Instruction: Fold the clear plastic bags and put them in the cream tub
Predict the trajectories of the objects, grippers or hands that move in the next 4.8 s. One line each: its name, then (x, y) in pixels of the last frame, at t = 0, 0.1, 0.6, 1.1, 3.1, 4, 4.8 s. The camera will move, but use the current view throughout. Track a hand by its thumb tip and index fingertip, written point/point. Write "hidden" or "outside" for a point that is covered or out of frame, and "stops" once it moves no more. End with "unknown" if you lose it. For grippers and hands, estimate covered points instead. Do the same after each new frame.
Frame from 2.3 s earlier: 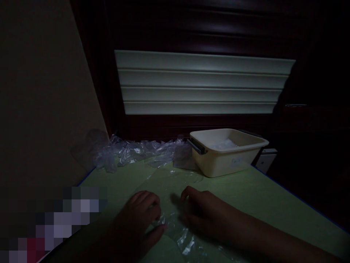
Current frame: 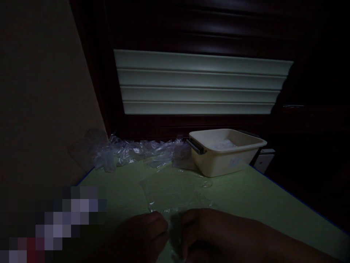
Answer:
clear plastic bag: (175, 208) (175, 208) (177, 204) (175, 204) (177, 219) (179, 209) (179, 207)
right hand: outside (190, 259)/outside outside/(178, 250) (184, 259)/(176, 240) (188, 210)/(183, 213) outside outside

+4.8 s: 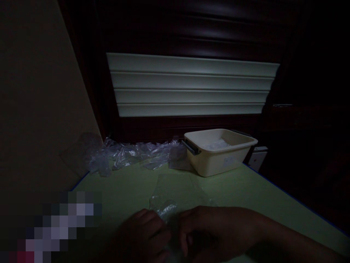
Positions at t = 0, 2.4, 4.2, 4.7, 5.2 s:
clear plastic bag: (175, 208) (174, 217) (172, 212) (171, 207) (171, 208)
right hand: outside (201, 239)/(194, 241) (184, 198)/(189, 206) (186, 233)/(181, 237) (185, 235)/(181, 237)

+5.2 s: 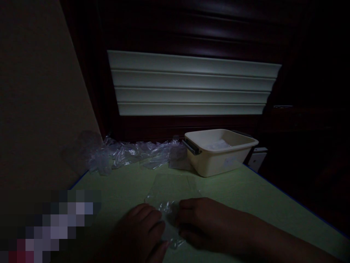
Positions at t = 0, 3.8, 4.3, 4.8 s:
left hand: (163, 236)/(164, 235) (154, 221)/(160, 234) (150, 220)/(154, 231) (146, 222)/(159, 201)
right hand: (185, 235)/(180, 237) (189, 236)/(181, 228) (202, 214)/(194, 214) (196, 199)/(192, 201)

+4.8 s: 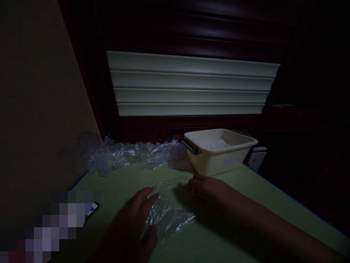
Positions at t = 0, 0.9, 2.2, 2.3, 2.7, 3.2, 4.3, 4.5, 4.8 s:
clear plastic bag: (170, 209) (167, 207) (179, 229) (180, 229) (179, 228) (174, 220) (174, 229) (175, 231) (175, 232)
left hand: (146, 222)/(159, 201) (148, 206)/(154, 206) (154, 225)/(160, 237) (154, 225)/(160, 237) (154, 230)/(161, 239) (145, 198)/(146, 189) (146, 204)/(146, 207) (143, 206)/(148, 212) (137, 209)/(146, 217)
right hand: (196, 199)/(191, 200) (191, 202)/(188, 207) (189, 200)/(185, 203) (188, 191)/(186, 195) (187, 198)/(184, 193) (182, 183)/(187, 182) (182, 196)/(185, 193) (187, 196)/(185, 198) (190, 193)/(185, 201)

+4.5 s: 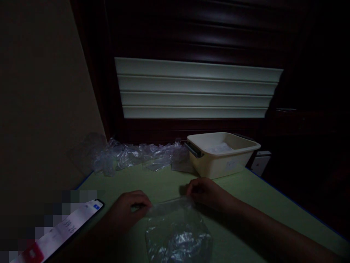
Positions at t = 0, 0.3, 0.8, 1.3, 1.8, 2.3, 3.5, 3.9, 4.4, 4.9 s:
clear plastic bag: (177, 232) (178, 234) (178, 235) (178, 233) (179, 233) (175, 227) (173, 224) (174, 226) (174, 229) (174, 230)
left hand: (147, 207)/(151, 212) (141, 209)/(149, 218) (146, 212)/(155, 222) (145, 213)/(152, 224) (151, 210)/(159, 204) (152, 208)/(149, 219) (150, 209)/(150, 214) (150, 216)/(153, 212) (148, 212)/(154, 217) (148, 211)/(154, 218)
right hand: (190, 199)/(187, 201) (192, 196)/(187, 204) (189, 199)/(184, 205) (191, 193)/(192, 199) (189, 197)/(190, 198) (185, 190)/(188, 188) (186, 204)/(191, 198) (187, 203)/(192, 199) (191, 206)/(190, 204) unknown

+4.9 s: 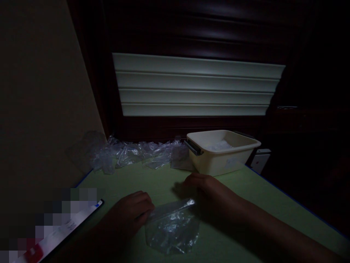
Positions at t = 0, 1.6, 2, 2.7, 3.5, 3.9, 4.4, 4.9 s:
clear plastic bag: (173, 227) (169, 229) (169, 224) (169, 216) (171, 216) (171, 216) (161, 219) (168, 216)
left hand: (148, 208)/(153, 216) (146, 236)/(151, 243) unknown

